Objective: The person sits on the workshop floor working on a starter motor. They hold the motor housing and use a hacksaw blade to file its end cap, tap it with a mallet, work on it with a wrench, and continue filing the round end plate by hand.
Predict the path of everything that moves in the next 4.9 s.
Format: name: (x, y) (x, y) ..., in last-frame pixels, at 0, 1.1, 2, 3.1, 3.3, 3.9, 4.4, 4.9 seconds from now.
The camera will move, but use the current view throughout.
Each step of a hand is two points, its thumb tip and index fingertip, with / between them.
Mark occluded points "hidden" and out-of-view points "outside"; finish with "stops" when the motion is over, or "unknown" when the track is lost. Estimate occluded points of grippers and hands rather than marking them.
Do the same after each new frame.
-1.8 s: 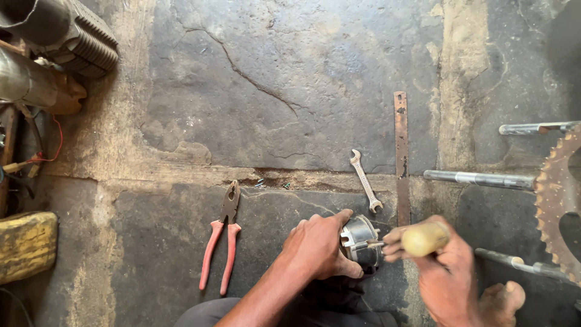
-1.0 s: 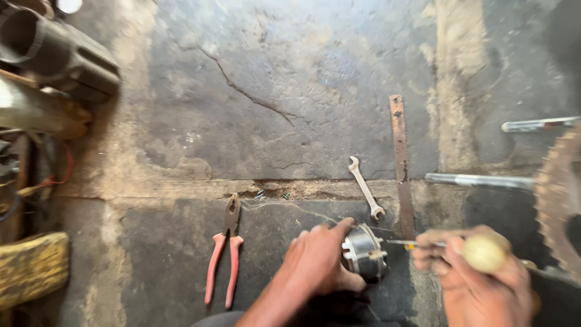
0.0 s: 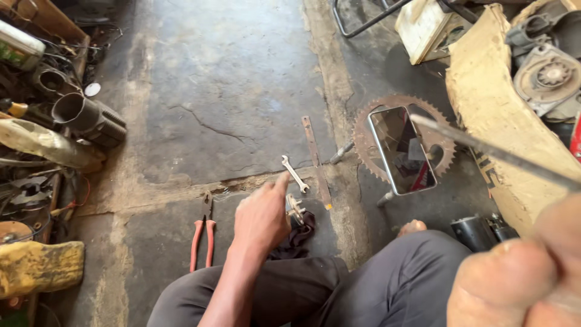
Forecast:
metal rod tool with yellowish mallet-like head: (508, 158) (350, 161) (326, 172) (342, 184) (343, 185) (342, 187) (337, 188) (337, 186)
left hand: (276, 216)/(283, 179) (298, 238)/(275, 199) (292, 233)/(269, 204) (323, 235)/(281, 207) (323, 234)/(280, 206) (322, 235)/(279, 206) stops
right hand: (546, 213)/(532, 169) (333, 175)/(332, 169) (316, 181)/(315, 186) (327, 197)/(327, 193) (329, 200)/(329, 197) (327, 200)/(329, 196) (322, 200)/(323, 198) (320, 198)/(322, 196)

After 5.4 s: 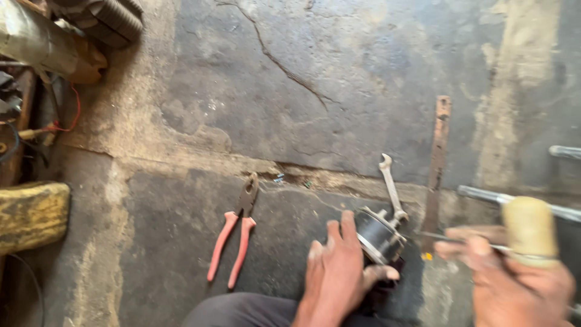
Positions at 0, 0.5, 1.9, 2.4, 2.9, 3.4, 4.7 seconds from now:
red and black motor with white end cap: (374, 238) (370, 236) (353, 227) (353, 225) (354, 226) (356, 226) (360, 224)
metal rod tool with yellowish mallet-like head: (527, 236) (500, 224) (450, 202) (439, 216) (443, 212) (447, 213) (464, 201)
left hand: (396, 275)/(340, 209) (395, 266)/(338, 213) (365, 216)/(333, 199) (364, 214)/(336, 201) (367, 216)/(339, 202) (370, 218)/(339, 199) (374, 227)/(335, 195)
right hand: (480, 245)/(473, 237) (461, 240)/(452, 229) (410, 209)/(405, 204) (406, 215)/(403, 204) (409, 213)/(404, 207) (412, 213)/(406, 206) (424, 206)/(418, 199)

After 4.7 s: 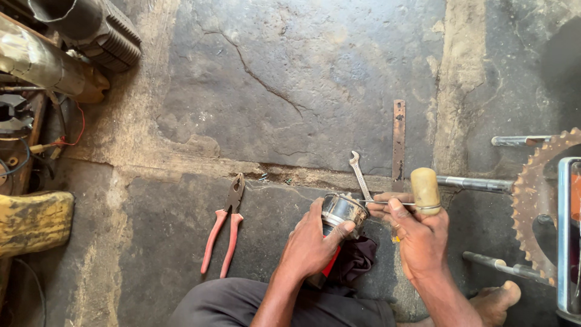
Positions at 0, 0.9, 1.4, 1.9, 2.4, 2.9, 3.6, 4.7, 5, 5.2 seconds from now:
metal rod tool with yellowish mallet-like head: (424, 193) (426, 189) (416, 178) (383, 187) (395, 191) (372, 198) stops
rusty hacksaw blade: (398, 169) (398, 169) (398, 169) (398, 169) (398, 169) (406, 168) (356, 211) (369, 217) (371, 214) (365, 217)
left hand: (351, 223)/(317, 199) (355, 229)/(321, 195) (338, 225)/(332, 189) (348, 215)/(344, 188) (348, 247)/(350, 187) (351, 240)/(345, 183) (336, 224)/(334, 180) (330, 215)/(334, 187) stops
right hand: (392, 201)/(387, 196) (396, 200)/(387, 199) (378, 200)/(383, 195) (371, 217)/(375, 213) (395, 205)/(414, 198) (414, 199)/(416, 191) (368, 233)/(368, 227) (373, 228)/(376, 241) (372, 225)/(378, 242) (371, 226)/(374, 239)

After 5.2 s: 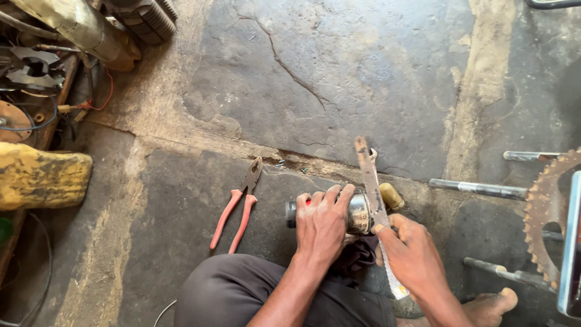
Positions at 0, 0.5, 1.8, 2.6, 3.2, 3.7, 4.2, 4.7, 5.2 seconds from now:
red and black motor with white end cap: (350, 214) (352, 214) (375, 228) (366, 215) (358, 217) (353, 220) (312, 218) (313, 202) (308, 208)
rusty hacksaw blade: (379, 213) (382, 201) (512, 141) (490, 212) (486, 157) (457, 141) (409, 163) (417, 160) (417, 160)
dark purple rag: (358, 258) (358, 258) (358, 258) (358, 258) (358, 258) (358, 258) (358, 258) (358, 258) (407, 267)
left hand: (340, 208)/(349, 184) (345, 214)/(352, 186) (376, 254)/(369, 192) (386, 238)/(364, 184) (377, 238)/(348, 190) (368, 239)/(339, 199) (348, 227)/(329, 176) (340, 205)/(330, 164) (412, 241)/(411, 236)
right hand: (379, 225)/(379, 239) (382, 215)/(382, 227) (387, 211)/(403, 194) (391, 213)/(418, 209) (384, 203)/(411, 207) (371, 211)/(389, 194) (397, 214)/(407, 191) (364, 239)/(380, 215) (427, 226)/(419, 222)

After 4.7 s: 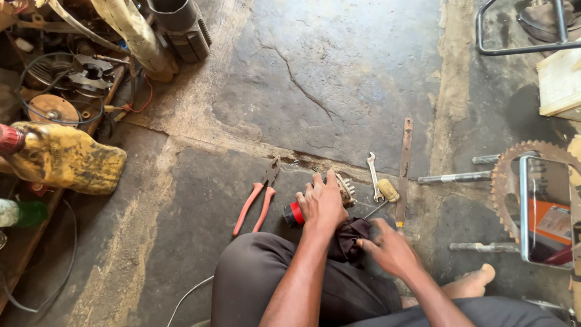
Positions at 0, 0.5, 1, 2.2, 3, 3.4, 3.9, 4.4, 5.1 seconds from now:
red and black motor with white end cap: (320, 202) (318, 203) (318, 203) (318, 203) (320, 201) (389, 216) (392, 213) (391, 219) (402, 242)
rusty hacksaw blade: (404, 173) (404, 173) (404, 173) (404, 173) (398, 177) (449, 142) (491, 162) (484, 187) (492, 175)
dark purple rag: (350, 238) (406, 245) (398, 227) (399, 240) (329, 242) stops
left hand: (339, 211)/(329, 174) (404, 234)/(402, 233) (385, 234)/(390, 225) (387, 263)/(387, 255) (330, 204)/(326, 167) (379, 241)/(382, 190) (398, 255)/(380, 198) (394, 252)/(377, 198) (394, 279)/(395, 214)
right hand: (360, 243)/(373, 222) (414, 225)/(408, 222) (391, 234)/(411, 184) (395, 234)/(407, 188) (384, 210)/(393, 205) (417, 218)/(421, 209) (422, 227)/(429, 217) (412, 232)/(422, 226) (404, 215)/(410, 205)

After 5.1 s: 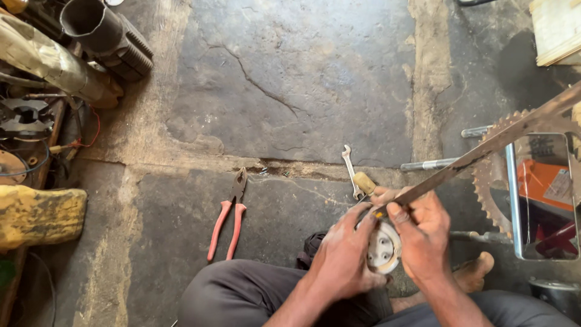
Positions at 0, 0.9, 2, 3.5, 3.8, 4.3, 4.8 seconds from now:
red and black motor with white end cap: (381, 247) (362, 233) (369, 238) (377, 240) (378, 241) (376, 242) (358, 239)
rusty hacksaw blade: (477, 154) (478, 154) (496, 188) (497, 188) (497, 188) (497, 198) (464, 219)
left hand: (385, 278)/(378, 208) (375, 256)/(352, 202) (386, 264)/(357, 209) (389, 265)/(361, 211) (393, 266)/(363, 211) (391, 267)/(364, 213) (377, 265)/(336, 202)
right hand: (390, 207)/(395, 194) (384, 223)/(409, 229) (396, 234)/(411, 237) (406, 238)/(431, 252) (409, 236)/(433, 251) (416, 241)/(424, 235) (419, 250)/(423, 240)

